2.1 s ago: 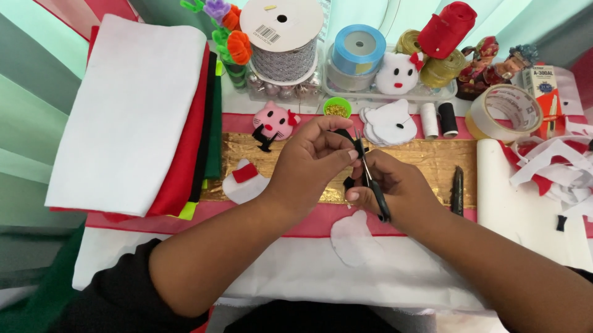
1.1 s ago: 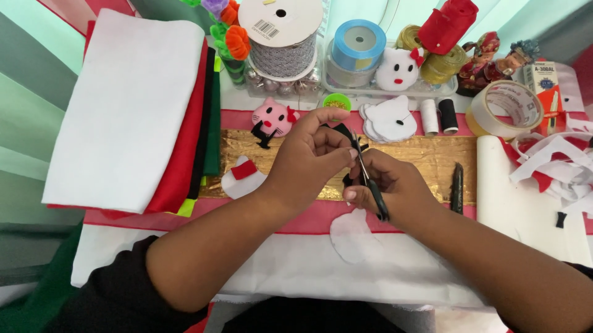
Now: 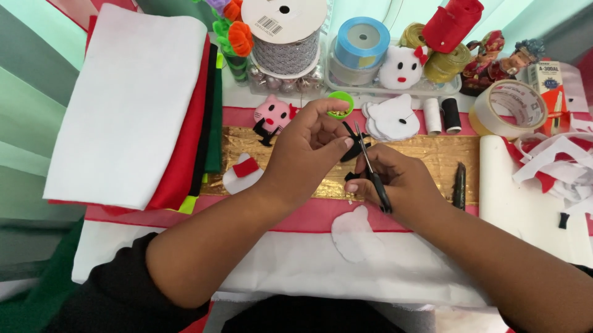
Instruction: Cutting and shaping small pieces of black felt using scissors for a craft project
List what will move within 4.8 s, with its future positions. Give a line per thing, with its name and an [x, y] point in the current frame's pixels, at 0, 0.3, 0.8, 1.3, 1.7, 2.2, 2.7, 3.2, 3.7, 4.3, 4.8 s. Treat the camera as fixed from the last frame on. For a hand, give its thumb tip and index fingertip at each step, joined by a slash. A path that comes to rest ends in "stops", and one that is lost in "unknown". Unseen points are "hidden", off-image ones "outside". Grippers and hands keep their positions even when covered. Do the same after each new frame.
left hand: [348, 143]/[346, 108] [344, 140]/[344, 105] [338, 134]/[337, 96] [352, 142]/[347, 112] [354, 143]/[345, 112] [353, 143]/[345, 114] [353, 144]/[347, 115] [348, 139]/[344, 110] [344, 141]/[343, 106] stops
right hand: [349, 183]/[358, 172] [343, 187]/[352, 174] [348, 192]/[355, 175] [348, 187]/[354, 173] [347, 186]/[354, 173] [347, 186]/[355, 173] [345, 186]/[355, 171] [344, 187]/[353, 174] [341, 191]/[350, 177] [347, 194]/[352, 177] [347, 196]/[353, 180]

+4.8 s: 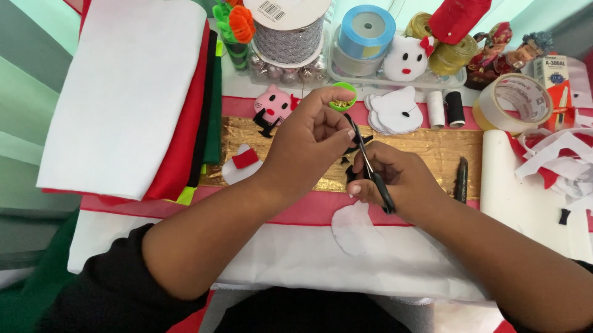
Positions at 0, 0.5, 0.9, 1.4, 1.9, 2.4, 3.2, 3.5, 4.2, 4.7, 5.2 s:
black-handled scissors: [369, 166] [368, 167] [368, 165] [367, 164] [367, 164] [409, 142] [406, 141] [406, 142] [400, 148] [375, 164] [375, 163]
tiny black felt piece: [357, 136] [356, 135] [355, 134] [357, 134] [356, 135] [366, 155] [372, 162] [370, 156] [368, 151] [364, 134] [366, 137]
left hand: [348, 135]/[350, 98] [346, 131]/[347, 96] [345, 130]/[347, 95] [348, 135]/[348, 99] [347, 134]/[347, 96] [358, 153]/[357, 103] [367, 171]/[374, 123] [364, 161]/[371, 117] [363, 150]/[369, 110] [360, 142]/[365, 100] [360, 144]/[366, 101]
right hand: [347, 189]/[353, 172] [346, 187]/[352, 171] [344, 185]/[352, 171] [344, 184]/[353, 172] [343, 185]/[352, 172] [374, 157]/[387, 140] [373, 157]/[387, 140] [374, 158]/[390, 142] [372, 159]/[386, 141] [354, 183]/[365, 171] [354, 182]/[364, 171]

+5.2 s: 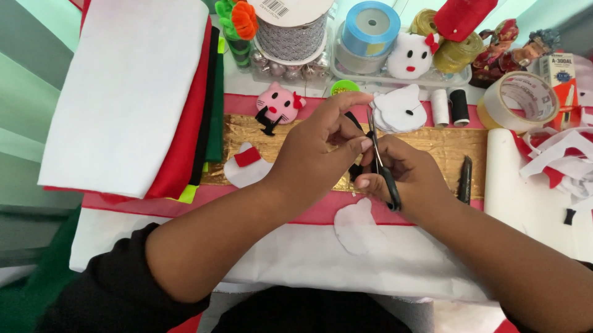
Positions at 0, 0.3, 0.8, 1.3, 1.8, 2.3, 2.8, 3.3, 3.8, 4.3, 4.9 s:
tiny black felt piece: [370, 136] [369, 136] [366, 135] [365, 138] [365, 137] [362, 136] [361, 138] [361, 143] stops
left hand: [364, 143]/[371, 99] [364, 143]/[370, 102] [361, 140]/[366, 98] [359, 143]/[368, 98] [359, 140]/[368, 99] [354, 139]/[364, 99] [352, 140]/[364, 96] [353, 146]/[351, 76] [354, 146]/[351, 71] [352, 150]/[357, 76] [353, 151]/[357, 76]

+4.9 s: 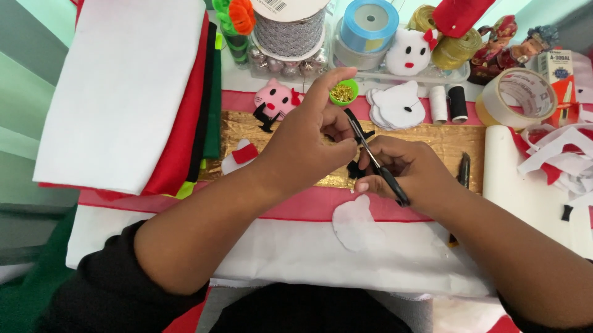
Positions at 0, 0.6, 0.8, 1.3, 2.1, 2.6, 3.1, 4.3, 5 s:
black-handled scissors: [374, 160] [375, 161] [375, 162] [379, 158] [379, 163] [379, 163] [377, 163] [399, 140] [418, 134]
tiny black felt piece: [359, 141] [358, 142] [359, 141] [354, 140] [359, 143] [358, 143] [357, 144] [369, 159] [377, 148]
left hand: [351, 147]/[356, 71] [350, 148]/[357, 74] [351, 146]/[356, 71] [348, 143]/[354, 66] [350, 146]/[357, 70] [351, 147]/[358, 70] [351, 144]/[359, 70] [358, 162]/[377, 110] [369, 147]/[371, 152]
right hand: [355, 188]/[364, 170] [355, 190]/[364, 171] [355, 190]/[364, 172] [360, 186]/[367, 168] [361, 189]/[370, 174] [361, 190]/[369, 174] [360, 189]/[371, 174] [377, 162]/[381, 144] [381, 153]/[397, 138]

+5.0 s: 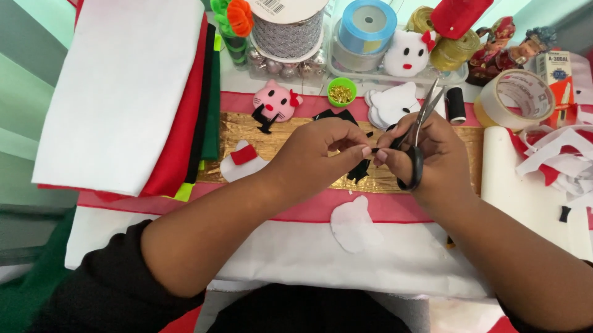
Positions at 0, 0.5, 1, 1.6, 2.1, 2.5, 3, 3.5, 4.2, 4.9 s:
black-handled scissors: [415, 135] [422, 125] [395, 143] [417, 131] [412, 137] [420, 130] [397, 145] [415, 135] [382, 162] [381, 163]
tiny black felt piece: [374, 150] [372, 148] [369, 167] [378, 152] [372, 150] [370, 152] [368, 163] [373, 154] [361, 137] [363, 139]
left hand: [367, 149]/[368, 153] [364, 145]/[360, 157] [361, 164]/[365, 172] [360, 149]/[367, 157] [366, 155]/[368, 156] [365, 158]/[366, 162] [362, 169]/[363, 172] [363, 156]/[370, 159] [350, 137]/[354, 140] [352, 141]/[355, 144]
right hand: [378, 154]/[394, 139] [385, 140]/[401, 127] [369, 167]/[376, 145] [380, 151]/[397, 133] [374, 150]/[394, 134] [382, 146]/[400, 128] [365, 165]/[379, 145] [378, 146]/[396, 134] [360, 190]/[364, 163] [360, 189]/[364, 169]

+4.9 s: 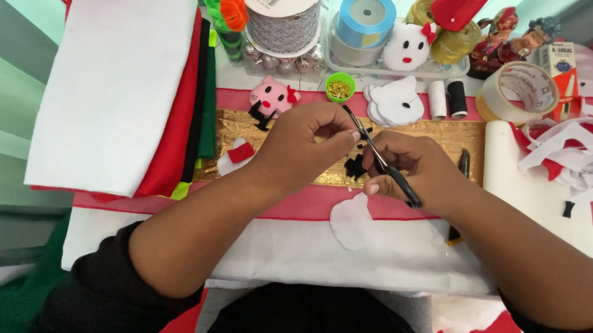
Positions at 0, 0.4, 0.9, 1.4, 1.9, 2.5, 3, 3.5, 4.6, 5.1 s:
black-handled scissors: [381, 159] [381, 158] [379, 158] [389, 147] [406, 133] [425, 125] [420, 135] [400, 142] [394, 148] [410, 137]
tiny black felt piece: [362, 135] [362, 136] [359, 133] [360, 129] [369, 152] [382, 142] [377, 145] [367, 131] [366, 132] [371, 147]
left hand: [351, 137]/[354, 141] [351, 138]/[354, 142] [350, 133]/[352, 137] [349, 128]/[351, 132] [359, 150]/[359, 155] [359, 146]/[368, 139] [374, 147]/[378, 140] [362, 133]/[364, 132] [358, 135]/[363, 135] [361, 145]/[367, 146]
right hand: [360, 186]/[364, 165] [358, 184]/[362, 164] [360, 185]/[365, 164] [367, 167]/[372, 146] [372, 157]/[385, 135] [386, 145]/[405, 128] [381, 149]/[404, 134] [369, 154]/[385, 136] [367, 164]/[375, 143] [373, 154]/[390, 135]

